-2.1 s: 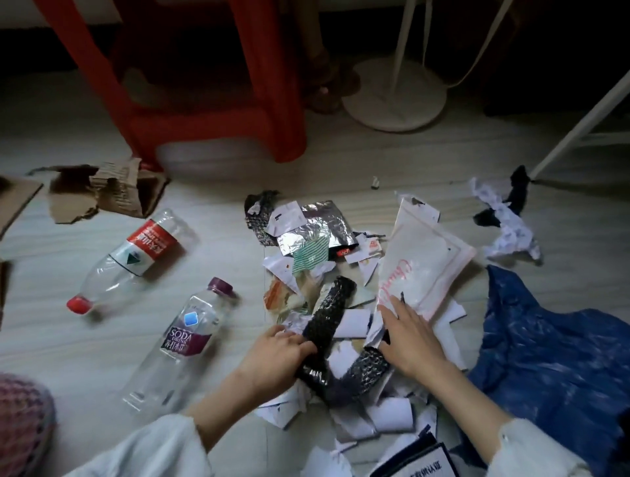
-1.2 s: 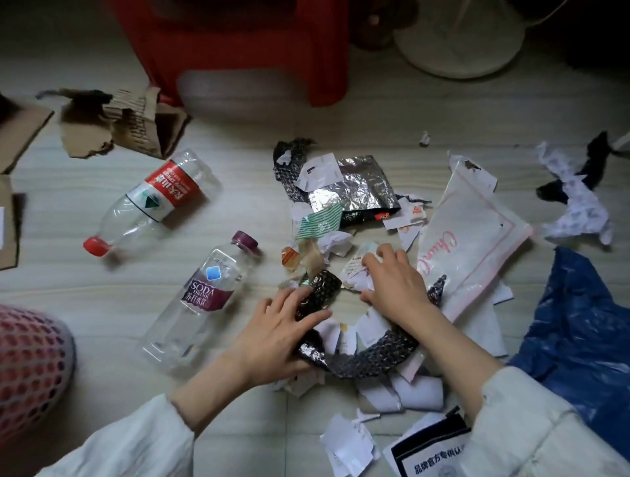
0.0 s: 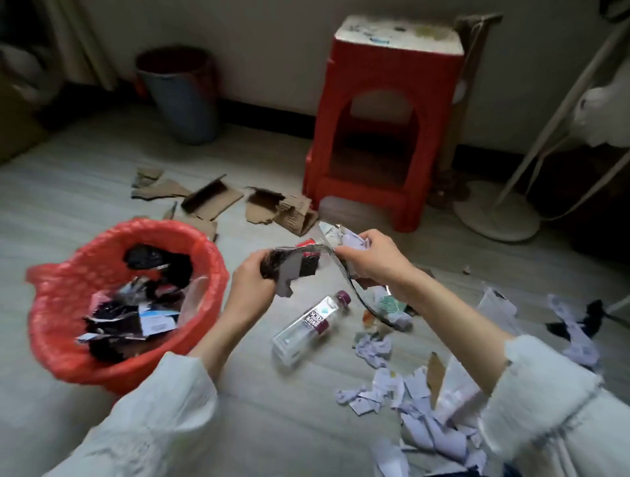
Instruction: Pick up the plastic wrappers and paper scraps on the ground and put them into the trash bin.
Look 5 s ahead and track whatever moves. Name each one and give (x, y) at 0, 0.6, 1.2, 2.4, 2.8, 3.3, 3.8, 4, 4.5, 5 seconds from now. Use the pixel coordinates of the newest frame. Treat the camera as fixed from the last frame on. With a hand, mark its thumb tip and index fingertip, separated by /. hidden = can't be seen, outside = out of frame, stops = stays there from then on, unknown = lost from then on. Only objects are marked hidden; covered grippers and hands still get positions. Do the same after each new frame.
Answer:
long black bubble wrap strip: (295, 262) (149, 271) (212, 266) stops
bunch of printed paper scraps: (343, 237) (178, 265) (175, 274) (175, 274) (175, 274) (175, 274) (175, 274) (175, 274) (175, 274) hidden
bunch of torn white paper scraps: (366, 396) (366, 396) (366, 396) (366, 387) (365, 337) (174, 211) (89, 273) (119, 285) (116, 288) (117, 304)
curled white paper scraps: (433, 435) (433, 435) (433, 435) (406, 398) (418, 359) (264, 241) (132, 264) (142, 321) stops
left hand: (282, 283)/(286, 254) (123, 275)/(108, 247) (298, 296)/(311, 282) (346, 394)/(345, 403) (336, 342)/(352, 328) (172, 223)/(182, 210) (107, 284)/(72, 248) (123, 293)/(105, 257) (184, 322)/(184, 278) (189, 342)/(188, 305)
right hand: (335, 247)/(346, 246) (165, 242)/(171, 251) (350, 292)/(344, 302) (410, 404)/(403, 377) (404, 349)/(412, 331) (254, 228)/(258, 223) (141, 245)/(154, 241) (175, 259)/(183, 249) (190, 296)/(190, 282) (191, 309)/(206, 321)

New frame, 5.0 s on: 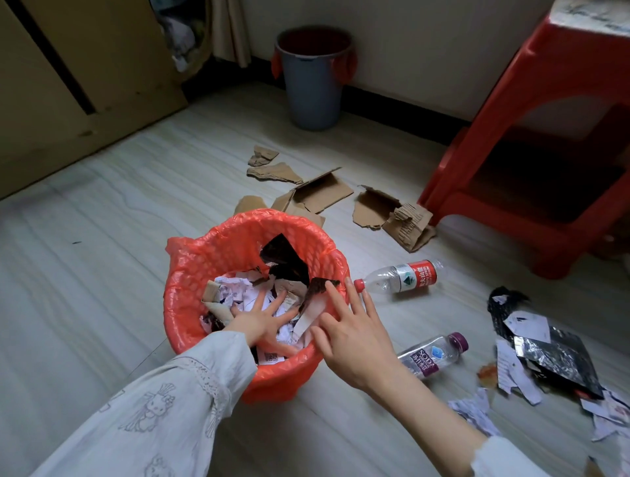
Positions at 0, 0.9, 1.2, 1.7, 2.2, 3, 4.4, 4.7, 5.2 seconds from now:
long black bubble wrap strip: (321, 286) (329, 295) (296, 311) (263, 304) (260, 298) (293, 317) stops
left hand: (297, 353)/(297, 307) (294, 290)/(323, 266) (296, 295)/(301, 293) (274, 361)/(290, 312) (279, 352)/(290, 308) (490, 375)/(501, 355) outside outside outside
right hand: (318, 328)/(326, 343) (326, 326)/(323, 304) (332, 330)/(329, 301) (316, 322)/(315, 301) (317, 329)/(311, 296) (588, 420)/(578, 375) outside outside outside

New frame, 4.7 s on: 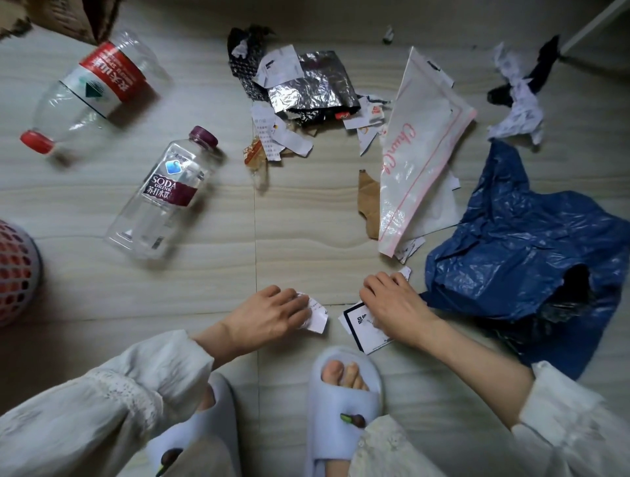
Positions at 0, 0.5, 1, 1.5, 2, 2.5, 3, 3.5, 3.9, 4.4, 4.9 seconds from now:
small stack of white paper scraps: (311, 315) (301, 312) (274, 292) outside outside outside stops
black-bordered white card with scraps: (370, 326) (375, 325) (354, 275) (83, 118) outside stops
trash basket with red liner: (18, 272) (18, 272) (18, 272) (18, 272) (18, 272) outside outside (31, 127) (30, 139) stops
paper scraps with brown tape: (274, 134) (274, 134) (274, 134) (274, 134) (274, 134) (274, 134) (274, 134) (274, 134) (274, 134) (279, 130) (263, 154)
silver foil wrapper: (317, 86) (317, 86) (317, 86) (317, 86) (317, 86) (317, 86) (317, 86) (317, 86) (317, 86) (317, 86) (310, 106)
left hand: (299, 309)/(298, 313) (277, 312)/(286, 311) (261, 289)/(264, 279) outside outside outside outside outside (204, 197)/(233, 165) (267, 157)/(297, 127) (253, 177)/(273, 161)
right hand: (375, 310)/(363, 292) (372, 313)/(367, 286) (351, 260)/(358, 268) outside outside outside outside (93, 98)/(93, 93) (303, 82)/(298, 98) (312, 126)/(309, 66) (325, 121)/(314, 113)

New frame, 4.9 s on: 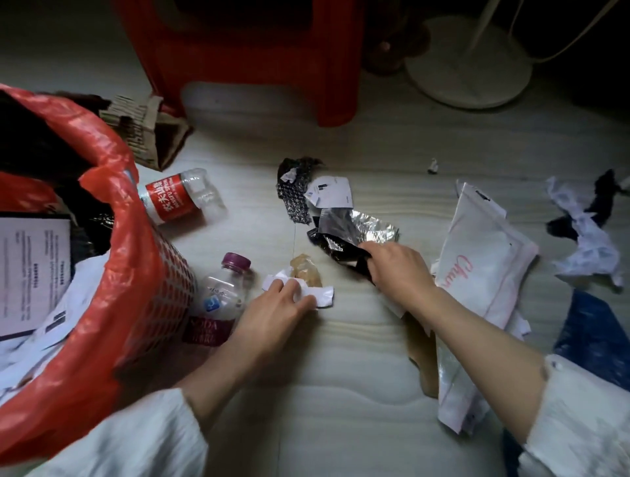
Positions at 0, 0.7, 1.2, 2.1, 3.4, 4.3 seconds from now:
paper scraps with brown tape: (303, 283) (320, 270) outside (2, 253) hidden hidden
silver foil wrapper: (356, 234) (391, 195) hidden (47, 281) (51, 253) (51, 253)
tapered black bubble wrap scrap: hidden (360, 263) (360, 263) (360, 263) (352, 257) (347, 250)
white paper scraps with orange print: (420, 244) (420, 244) (420, 244) (420, 244) (402, 295) (411, 281)
left hand: (290, 309)/(313, 290) (287, 279)/(294, 260) outside (102, 317)/(114, 270) (356, 312)/(369, 255) (306, 269)/(309, 266)
right hand: (372, 251)/(359, 240) (417, 233)/(401, 235) outside (7, 336)/(106, 304) (391, 311)/(407, 261) (431, 292)/(429, 306)

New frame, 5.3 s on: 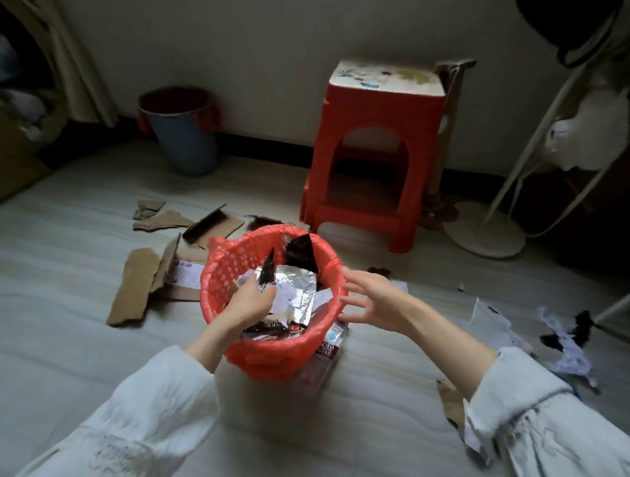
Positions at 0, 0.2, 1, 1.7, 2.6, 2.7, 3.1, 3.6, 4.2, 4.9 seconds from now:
small black bubble wrap piece: (379, 271) (379, 271) (379, 271) (381, 286) (391, 314) (389, 326) (404, 307) (289, 282) (307, 302) (307, 302)
white paper piece with black marks: (399, 286) (399, 286) (399, 286) (387, 294) (423, 312) (422, 322) (440, 310) (322, 276) (318, 288) hidden
tiny crumpled paper scrap: (461, 287) (461, 287) (461, 287) (461, 287) hidden hidden hidden hidden (452, 330) (435, 340)
left hand: (275, 285)/(262, 274) (296, 281)/(291, 262) (397, 291)/(401, 280) (374, 281)/(379, 267) (384, 309)/(385, 306) (380, 320)/(383, 317) (399, 298)/(401, 295) (278, 272)/(265, 265) (402, 320)/(412, 309) (436, 351)/(431, 344)
right hand: (335, 270)/(334, 275) (369, 277)/(367, 280) (466, 297)/(460, 291) (394, 290)/(395, 277) (442, 307)/(435, 303) (441, 317)/(434, 312) (456, 316)/(453, 318) (340, 291)/(342, 269) (455, 332)/(449, 330) (463, 381)/(468, 355)

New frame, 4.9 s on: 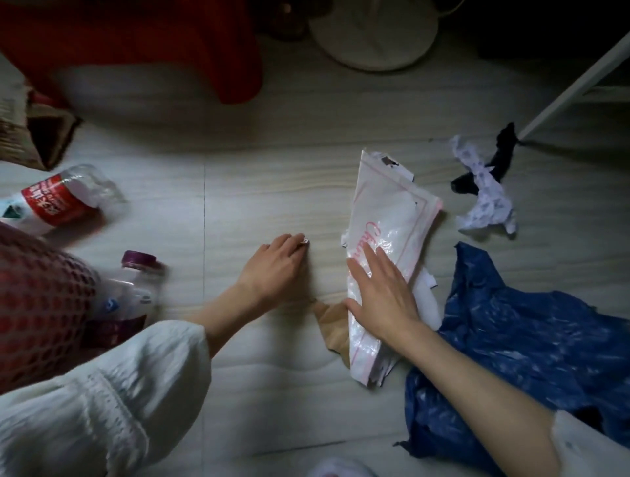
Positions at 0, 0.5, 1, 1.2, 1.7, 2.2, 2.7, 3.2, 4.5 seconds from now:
small brown cardboard scrap: (333, 328) (338, 339) (266, 275) (177, 262) outside outside stops
white plastic bag with pink lettering: (386, 246) (379, 245) (348, 234) (297, 189) outside outside hidden outside outside
left hand: (302, 260)/(300, 246) (324, 315)/(323, 305) (230, 250)/(242, 243) (133, 221)/(139, 223) outside unknown
right hand: (343, 292)/(349, 249) (378, 298)/(403, 249) (361, 252)/(357, 229) (306, 220)/(300, 194) unknown

